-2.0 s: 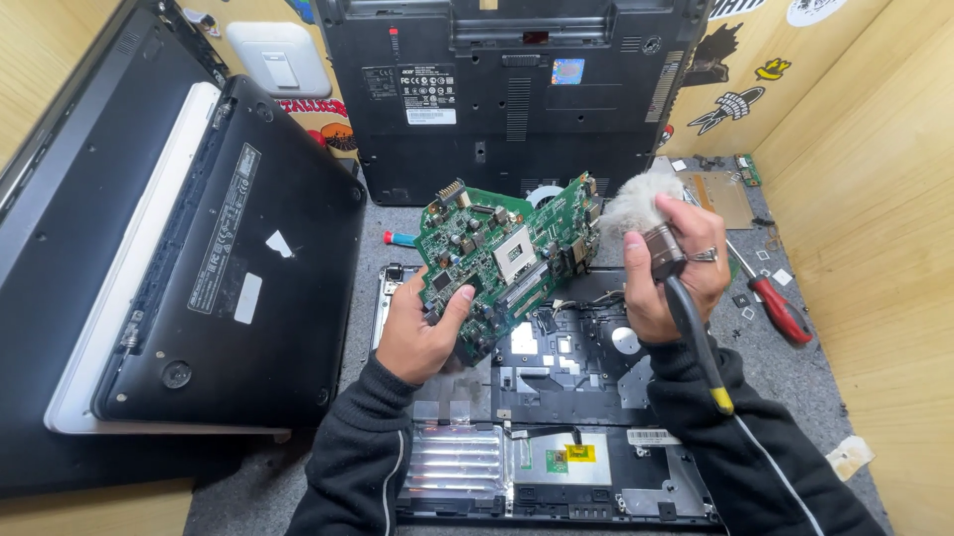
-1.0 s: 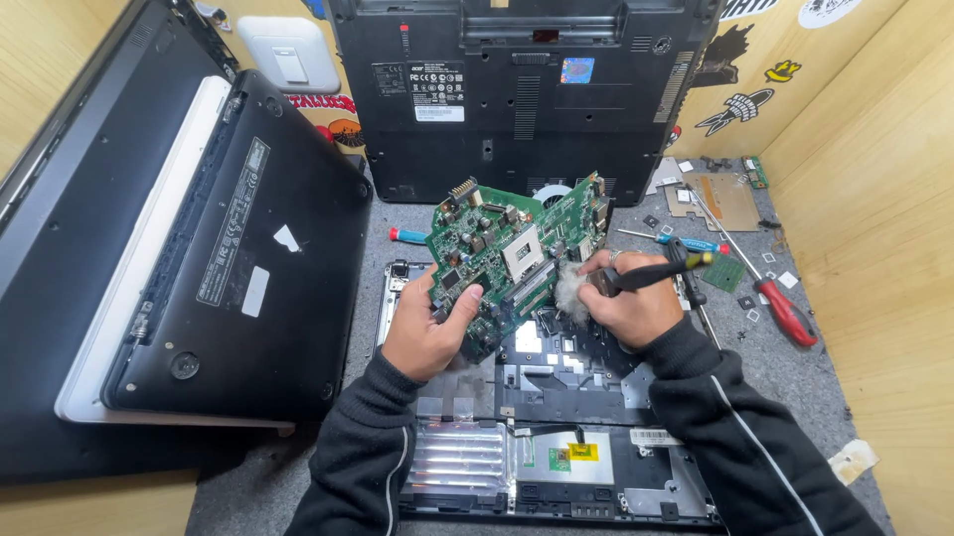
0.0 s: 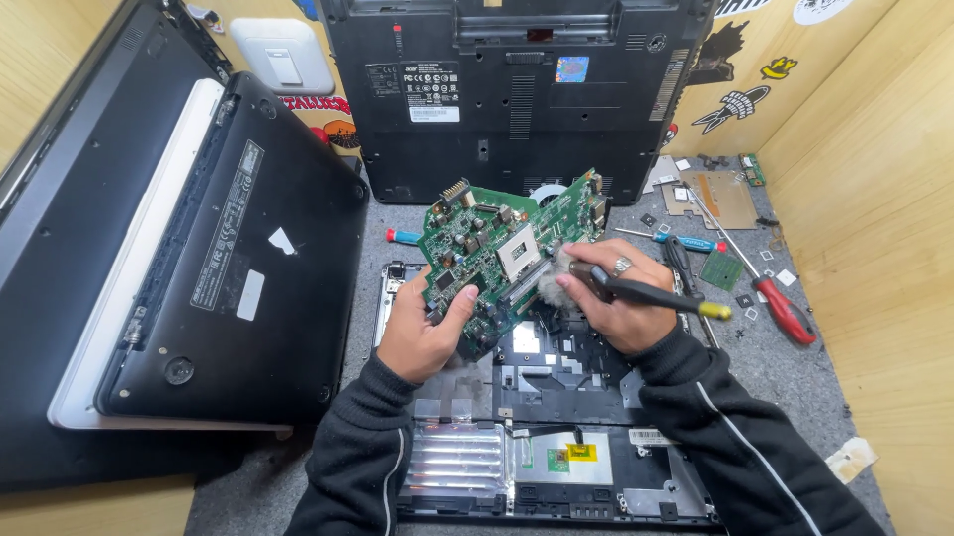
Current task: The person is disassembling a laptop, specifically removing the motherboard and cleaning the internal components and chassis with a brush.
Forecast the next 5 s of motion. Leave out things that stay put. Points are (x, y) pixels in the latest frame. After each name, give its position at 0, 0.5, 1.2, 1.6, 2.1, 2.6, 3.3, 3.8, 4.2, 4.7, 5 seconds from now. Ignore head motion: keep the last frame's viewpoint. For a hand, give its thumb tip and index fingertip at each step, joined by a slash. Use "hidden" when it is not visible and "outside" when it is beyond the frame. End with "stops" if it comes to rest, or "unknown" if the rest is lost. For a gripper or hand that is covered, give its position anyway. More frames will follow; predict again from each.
black brush with yellow tip: (626, 289) (645, 238) (618, 293) (621, 297) (629, 300) (635, 296) (676, 269) (594, 334) (674, 265) (591, 335) (621, 294)
right hand: (564, 268)/(564, 249) (611, 241)/(615, 243) (581, 289)/(572, 284) (575, 270)/(578, 251) (579, 275)/(570, 256) (573, 273)/(570, 255) (639, 224)/(650, 198) (526, 323)/(509, 303) (635, 225)/(637, 200) (522, 324)/(505, 300) (560, 267)/(552, 243)

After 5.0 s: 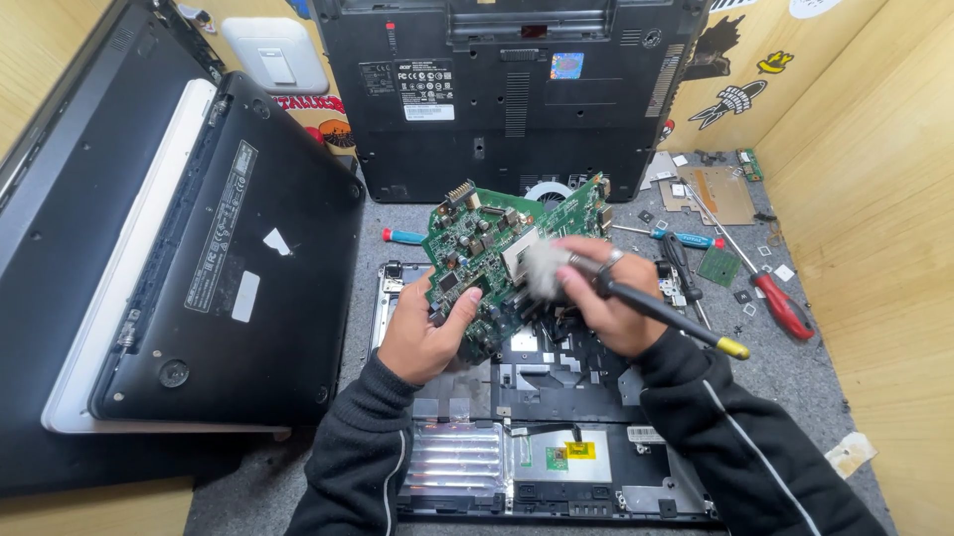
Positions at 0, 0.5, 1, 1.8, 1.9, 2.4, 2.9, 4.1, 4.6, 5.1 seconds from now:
black brush with yellow tip: (619, 292) (619, 299) (636, 279) (593, 333) (635, 307) (634, 285) (638, 281) (604, 294) (627, 288) (612, 290)
right hand: (558, 265)/(549, 241) (559, 273)/(555, 251) (568, 251)/(561, 228) (526, 319)/(509, 301) (569, 269)/(572, 248) (582, 271)/(582, 262) (598, 258)/(599, 245) (577, 296)/(573, 283) (586, 254)/(583, 239) (575, 286)/(571, 276)

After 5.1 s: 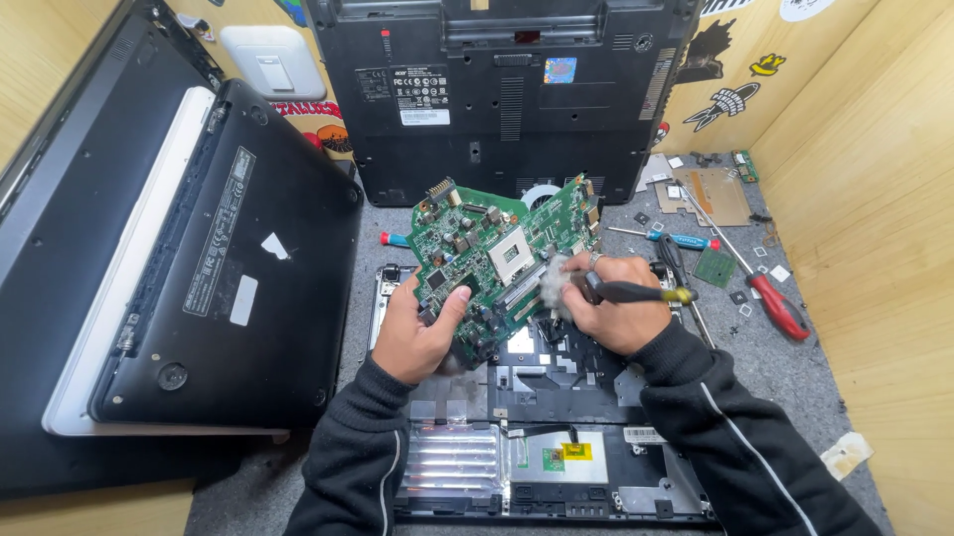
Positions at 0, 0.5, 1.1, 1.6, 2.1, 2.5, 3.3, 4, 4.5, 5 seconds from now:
green laptop motherboard: (501, 261) (503, 263) (500, 262) (494, 253) (362, 179) (441, 165) (420, 161) stops
black brush with yellow tip: (608, 290) (627, 284) (612, 295) (590, 327) (648, 279) (643, 275) (646, 266) (707, 222) (742, 176) (733, 174)
left hand: (464, 281)/(469, 269) (466, 285)/(473, 275) (462, 283)/(468, 272) (454, 273)/(457, 265) (342, 248)/(324, 241) (390, 167)/(380, 153) (407, 241)/(399, 192) (437, 312)/(445, 306) (428, 312)/(439, 308) (426, 310)/(436, 309)
right hand: (572, 287)/(568, 277) (593, 245)/(594, 226) (577, 270)/(575, 260) (532, 305)/(523, 286) (606, 239)/(627, 228) (602, 240)/(621, 231) (602, 231)/(623, 215) (707, 209)/(719, 191) (718, 211)/(741, 195) (731, 203)/(737, 196)

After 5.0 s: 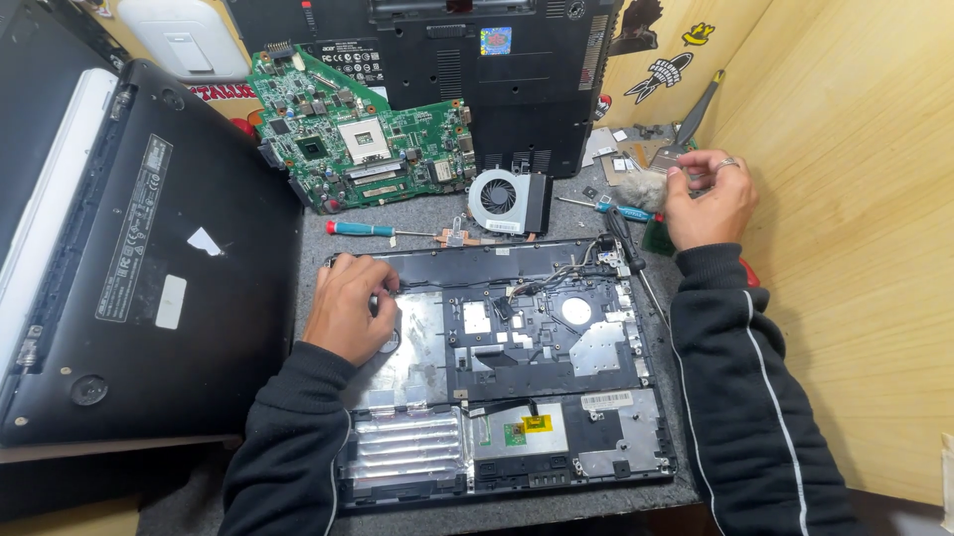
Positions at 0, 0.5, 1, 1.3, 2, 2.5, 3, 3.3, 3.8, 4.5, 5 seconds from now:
bundle of laptop cables: (546, 280) (542, 278) (578, 202) (565, 245) (567, 254) (569, 255) (546, 264) (545, 259) (533, 266) (571, 189) (537, 251)
left hand: (383, 298)/(394, 296) (376, 297)/(392, 285) (381, 295)/(392, 284) (382, 294)/(394, 284) (382, 296)/(394, 285) (382, 297)/(394, 286) (382, 296)/(396, 285) (383, 297)/(396, 286) (363, 282)/(382, 268) (357, 274)/(366, 264) (356, 274)/(366, 266)
right hand: (677, 172)/(682, 165) (567, 269)/(564, 256) (583, 215)/(584, 212) (596, 240)/(595, 230) (630, 280)/(617, 267) (623, 258)/(599, 239) (599, 252)/(585, 249) (581, 259)/(585, 256) (566, 284)/(570, 261) (596, 201)/(604, 203) (661, 157)/(659, 181)

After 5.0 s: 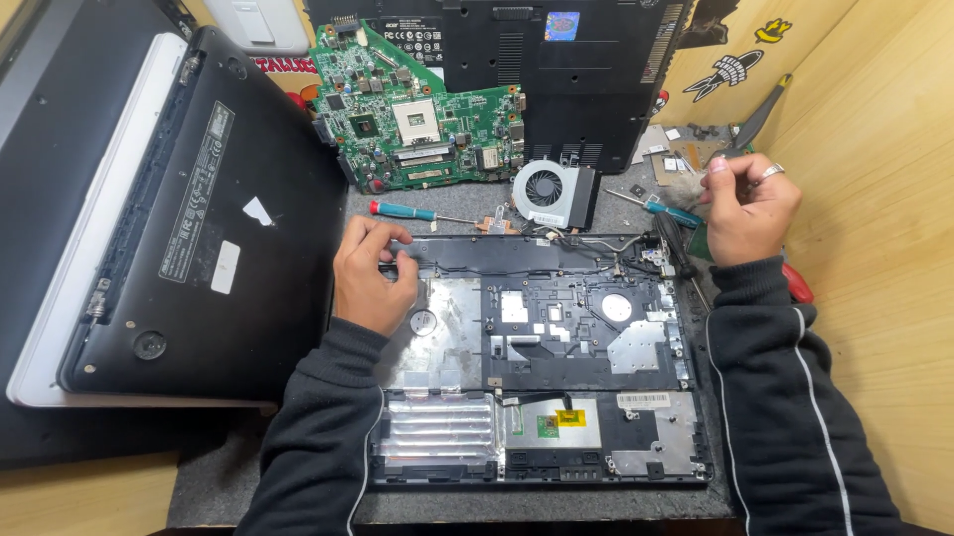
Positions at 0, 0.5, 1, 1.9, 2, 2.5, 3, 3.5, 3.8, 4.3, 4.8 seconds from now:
black brush with yellow tip: (739, 141) (739, 141) (739, 141) (583, 231) (492, 356) (416, 450) (422, 303) (400, 343) (489, 323) (554, 392) (583, 353)
left hand: (398, 255)/(409, 248) (397, 256)/(409, 250) (398, 256)/(409, 250) (392, 248)/(410, 239) (388, 288)/(407, 268) (374, 440)/(373, 309) (385, 447)/(360, 310) (391, 446)/(348, 339) (386, 454)/(362, 321) (380, 455)/(388, 327) (383, 460)/(390, 330)
right hand: (718, 158)/(714, 183) (765, 154)/(754, 185) (760, 158)/(773, 166) (556, 277)/(556, 238) (486, 384)/(475, 369) (407, 474)/(391, 459) (411, 321)/(411, 318) (388, 359)/(392, 360) (487, 326)/(484, 339) (552, 408)/(531, 401) (572, 358)/(563, 356)

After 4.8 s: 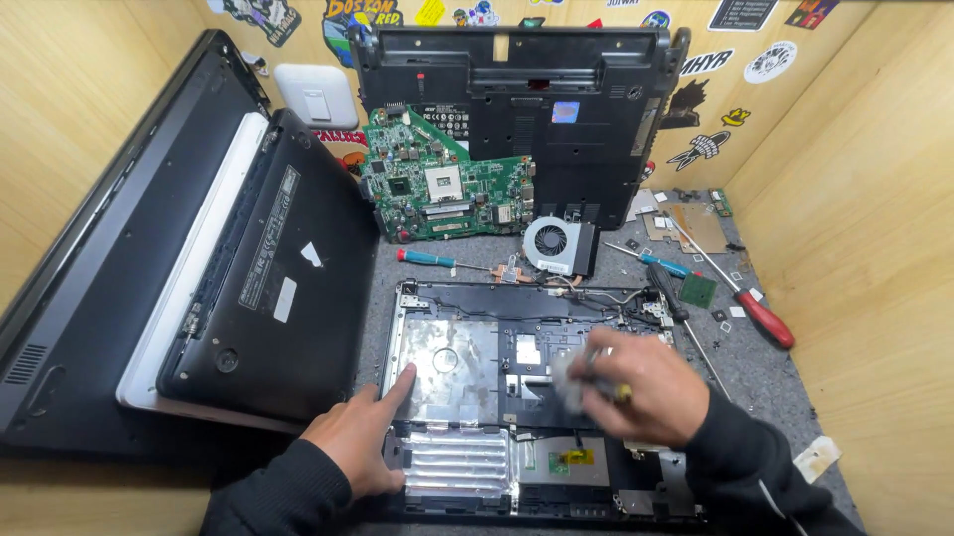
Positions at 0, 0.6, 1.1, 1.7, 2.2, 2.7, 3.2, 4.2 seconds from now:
black brush with yellow tip: (592, 380) (649, 381) (590, 493) (591, 453) (620, 453) (604, 490) (596, 497) (631, 421)
right hand: (582, 386)/(573, 385) (652, 390)/(638, 396) (590, 511)/(564, 521) (606, 475)/(637, 470) (612, 435)/(616, 437) (608, 509)/(604, 492) (602, 521)/(589, 489) (595, 421)/(580, 438)

